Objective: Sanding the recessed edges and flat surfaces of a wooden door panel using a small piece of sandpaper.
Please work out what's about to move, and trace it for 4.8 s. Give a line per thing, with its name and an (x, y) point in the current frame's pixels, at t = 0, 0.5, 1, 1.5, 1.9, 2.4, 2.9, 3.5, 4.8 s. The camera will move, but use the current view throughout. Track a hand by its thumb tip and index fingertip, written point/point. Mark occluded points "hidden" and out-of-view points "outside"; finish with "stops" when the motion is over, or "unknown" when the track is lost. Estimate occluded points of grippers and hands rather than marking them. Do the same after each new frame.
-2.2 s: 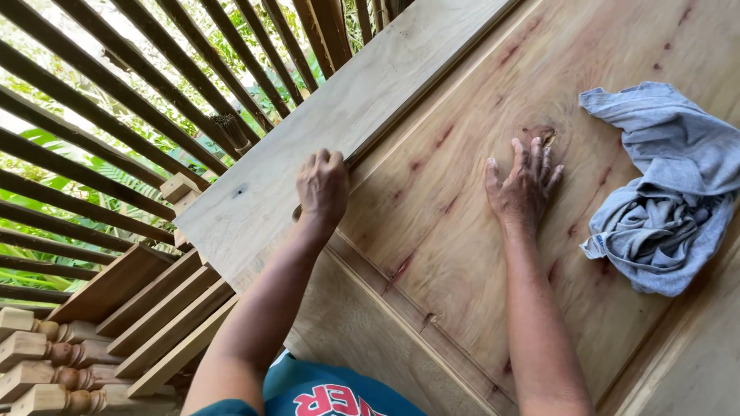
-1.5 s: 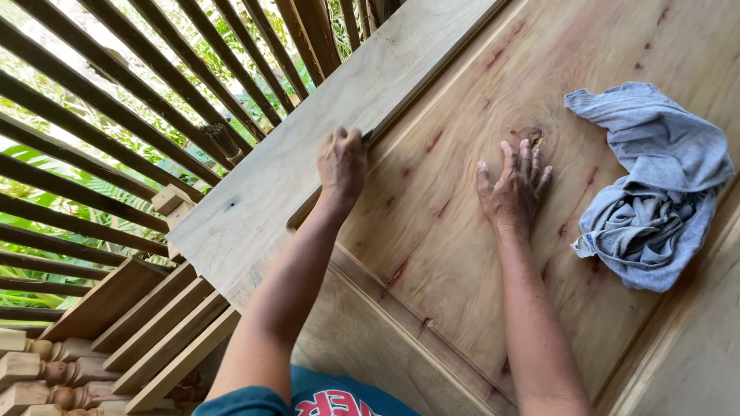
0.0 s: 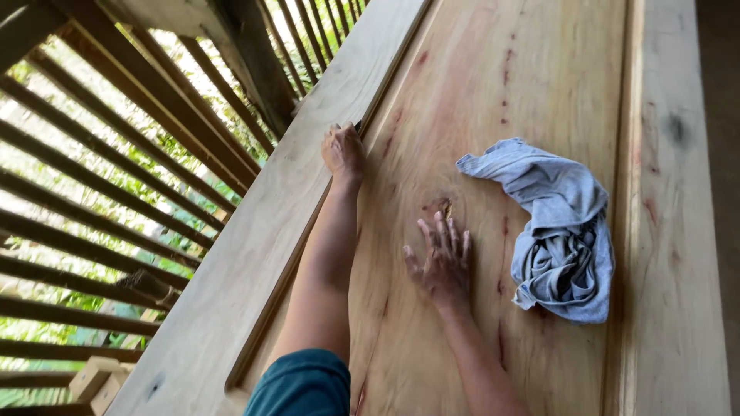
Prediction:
small dark piece of sandpaper: (356, 127) (346, 145) (367, 108) (362, 124) (369, 116) (240, 344) (312, 207) (362, 120) (366, 130)
left hand: (351, 133)/(351, 135) (343, 151)/(342, 157) (363, 111)/(364, 116) (355, 125)/(359, 135) (363, 119)/(363, 125) (252, 340)/(233, 353) (326, 217)/(308, 208) (368, 132)/(356, 125) (365, 135)/(364, 134)
right hand: (405, 249)/(420, 222) (403, 247)/(419, 221) (403, 258)/(419, 228) (406, 250)/(422, 221) (408, 254)/(425, 223) (402, 260)/(417, 233) (408, 259)/(424, 229) (414, 262)/(428, 234) (413, 267)/(429, 238)

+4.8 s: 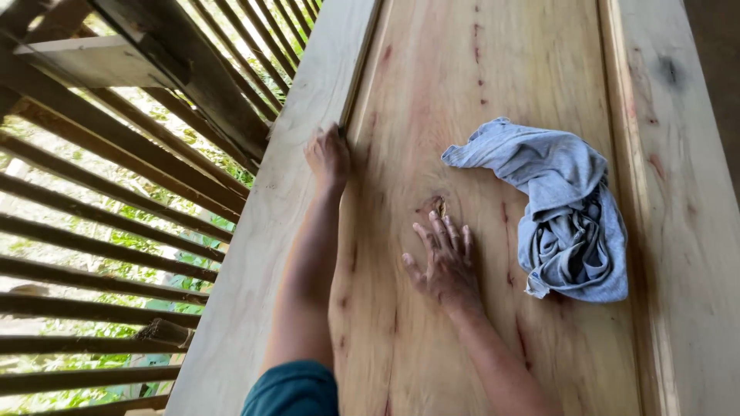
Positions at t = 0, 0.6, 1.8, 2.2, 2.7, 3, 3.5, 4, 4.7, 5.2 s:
small dark piece of sandpaper: (341, 131) (264, 405) (291, 320) (308, 279) (312, 260) (314, 237) (356, 126) (338, 165) (185, 318) (174, 383)
left hand: (341, 136)/(339, 136) (252, 412)/(257, 405) (289, 334)/(274, 336) (304, 293)/(292, 292) (309, 278)/(299, 273) (312, 252)/(299, 251) (345, 128)/(348, 130) (331, 173)/(330, 172) (191, 320)/(197, 328) (180, 393)/(187, 391)
right hand: (405, 260)/(417, 228) (401, 279)/(413, 248) (409, 281)/(421, 249) (408, 274)/(420, 241) (406, 273)/(417, 240) (404, 266)/(415, 233) (407, 266)/(420, 234) (410, 260)/(420, 227) (284, 253)/(307, 218) (249, 367)/(270, 325)

